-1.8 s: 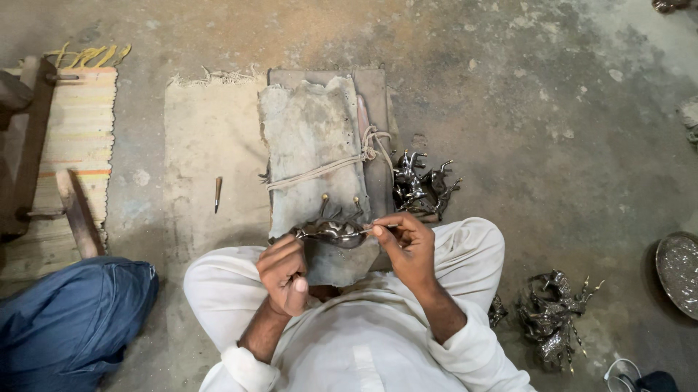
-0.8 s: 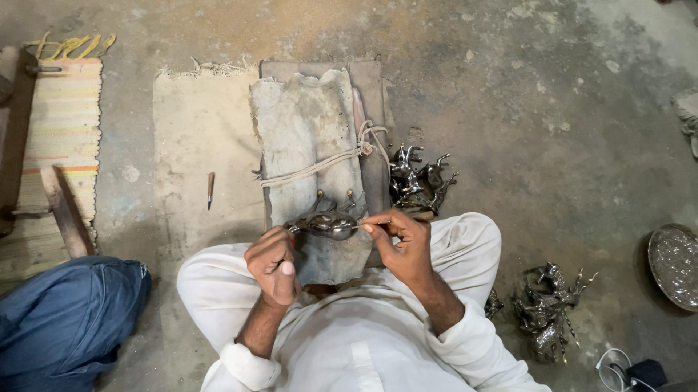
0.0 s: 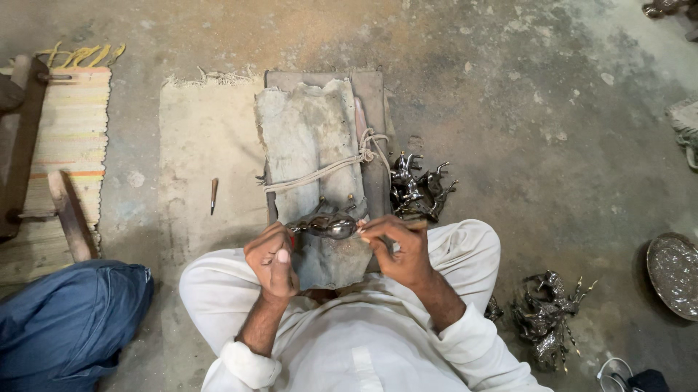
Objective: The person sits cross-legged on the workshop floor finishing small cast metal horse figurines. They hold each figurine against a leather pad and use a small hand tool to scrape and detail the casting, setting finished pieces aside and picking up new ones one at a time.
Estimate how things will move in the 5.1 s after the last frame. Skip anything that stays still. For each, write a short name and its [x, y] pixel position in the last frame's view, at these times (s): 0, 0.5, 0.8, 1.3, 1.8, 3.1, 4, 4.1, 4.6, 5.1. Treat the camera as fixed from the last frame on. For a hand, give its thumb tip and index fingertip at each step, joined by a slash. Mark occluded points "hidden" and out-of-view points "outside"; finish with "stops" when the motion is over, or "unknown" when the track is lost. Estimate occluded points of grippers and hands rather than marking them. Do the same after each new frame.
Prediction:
dark metal antelope figurine: [324, 225] [326, 222] [326, 222] [327, 223] [325, 221] [331, 204] [331, 196] stops
wood-handled scraping tool: [393, 226] [385, 213] [385, 211] [386, 216] [391, 215] [377, 184] [390, 181] [389, 181] [394, 182] [392, 193]
left hand: [285, 249]/[280, 255] [288, 239]/[282, 249] [290, 240]/[284, 251] [293, 244]/[285, 250] [288, 237]/[283, 248] [293, 180]/[287, 155] [293, 164]/[292, 141] [293, 163]/[292, 140] [294, 160]/[294, 140] [293, 158]/[294, 138]
right hand: [372, 239]/[367, 235] [366, 218]/[366, 214] [364, 214]/[365, 211] [367, 220]/[367, 216] [369, 226]/[364, 220] [349, 212]/[360, 175] [372, 182]/[373, 180] [373, 182]/[373, 181] [371, 187]/[372, 184] [371, 192]/[371, 184]

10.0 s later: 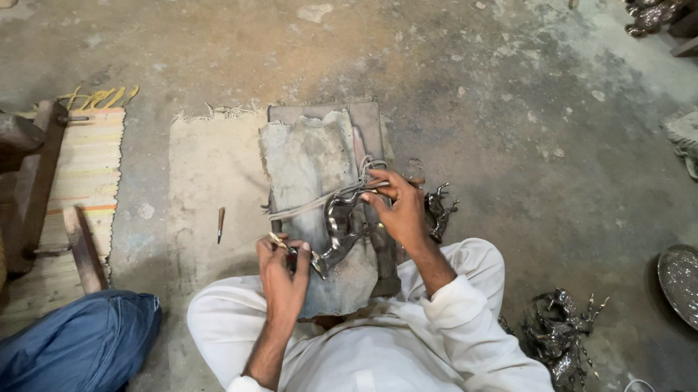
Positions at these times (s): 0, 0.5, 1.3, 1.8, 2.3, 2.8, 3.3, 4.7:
wood-handled scraping tool: [384, 184] [377, 203] [373, 203] [373, 203] [375, 208] [371, 211] [360, 206] [377, 204]
left hand: [304, 245]/[300, 242] [341, 278]/[296, 253] [344, 278]/[299, 257] [340, 276]/[296, 245] stops
right hand: [364, 197]/[371, 171] [355, 205]/[356, 203] [352, 207]/[353, 206] [353, 211]/[354, 208] [359, 220]/[360, 216] [361, 227]/[357, 223] [363, 230]/[357, 227] [356, 206]/[357, 203]

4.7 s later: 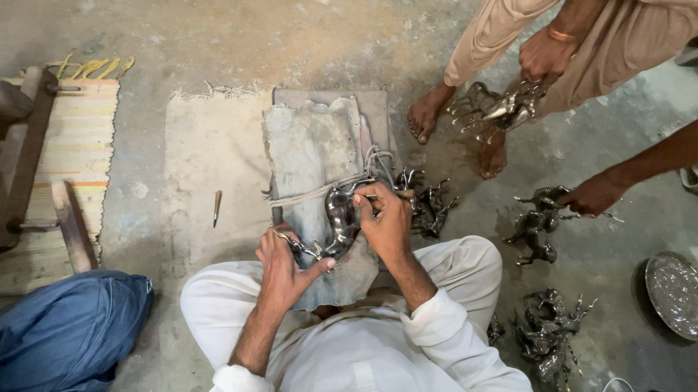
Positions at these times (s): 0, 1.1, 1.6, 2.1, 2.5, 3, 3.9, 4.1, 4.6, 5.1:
wood-handled scraping tool: [380, 196] [378, 203] [376, 203] [368, 198] [369, 197] [360, 239] [359, 236] [359, 238] [392, 226] [395, 225]
left hand: [335, 265]/[296, 235] [333, 264]/[294, 235] [332, 264]/[295, 234] [332, 265]/[296, 235] [332, 262]/[295, 233] [313, 242]/[297, 231] [313, 243]/[297, 231] [315, 244]/[297, 233] [319, 251]/[272, 212] [342, 266]/[325, 259]
right hand: [358, 197]/[359, 194] [357, 211]/[358, 208] [360, 219]/[358, 215] [361, 224]/[357, 218] [357, 224]/[352, 217] [338, 247]/[338, 242] [340, 245]/[340, 241] [341, 245]/[339, 241] [374, 230]/[374, 226] [381, 226]/[382, 223]

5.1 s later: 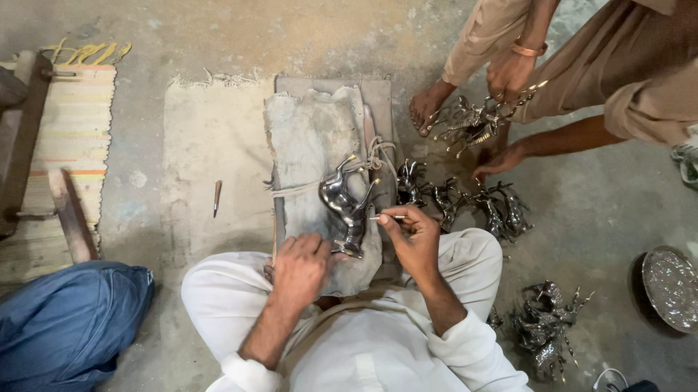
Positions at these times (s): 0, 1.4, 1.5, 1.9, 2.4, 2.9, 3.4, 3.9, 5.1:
wood-handled scraping tool: [397, 217] [394, 211] [394, 213] [395, 220] [393, 235] [391, 201] [391, 201] [396, 215] [412, 196]
left hand: [343, 258]/[327, 251] [352, 257]/[340, 244] stops
right hand: [383, 218]/[384, 214] [376, 212]/[378, 212] [376, 215]/[378, 215] [377, 220]/[379, 220] [376, 234]/[378, 233] [373, 203]/[375, 201] [371, 206]/[373, 203] [374, 218]/[376, 217] [394, 200]/[402, 172]

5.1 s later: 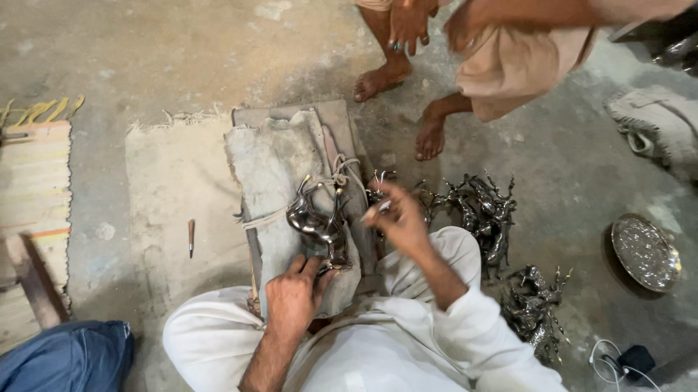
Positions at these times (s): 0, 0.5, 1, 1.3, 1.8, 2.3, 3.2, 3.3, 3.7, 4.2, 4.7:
dark metal antelope figurine: [323, 229] [324, 228] [320, 215] [341, 202] [338, 206] [328, 215] [338, 231] stops
wood-handled scraping tool: [385, 206] [474, 127] [344, 197] [368, 190] [362, 194] [386, 195] [375, 215] [375, 215] [377, 213] [383, 225] [383, 224]
left hand: [333, 272]/[320, 262] [322, 277]/[306, 270] [331, 274]/[320, 271] [288, 245]/[284, 200] [334, 234]/[331, 175] [335, 221]/[318, 175] [330, 235]/[341, 193] stops
right hand: [369, 213]/[372, 184] [459, 134]/[454, 105] [317, 236]/[328, 197] [335, 223]/[346, 212] [333, 228]/[337, 219] [368, 202]/[370, 188] [352, 228]/[348, 223] [351, 227]/[347, 221] [355, 227]/[352, 223] [358, 233]/[358, 229] [359, 233]/[359, 229]

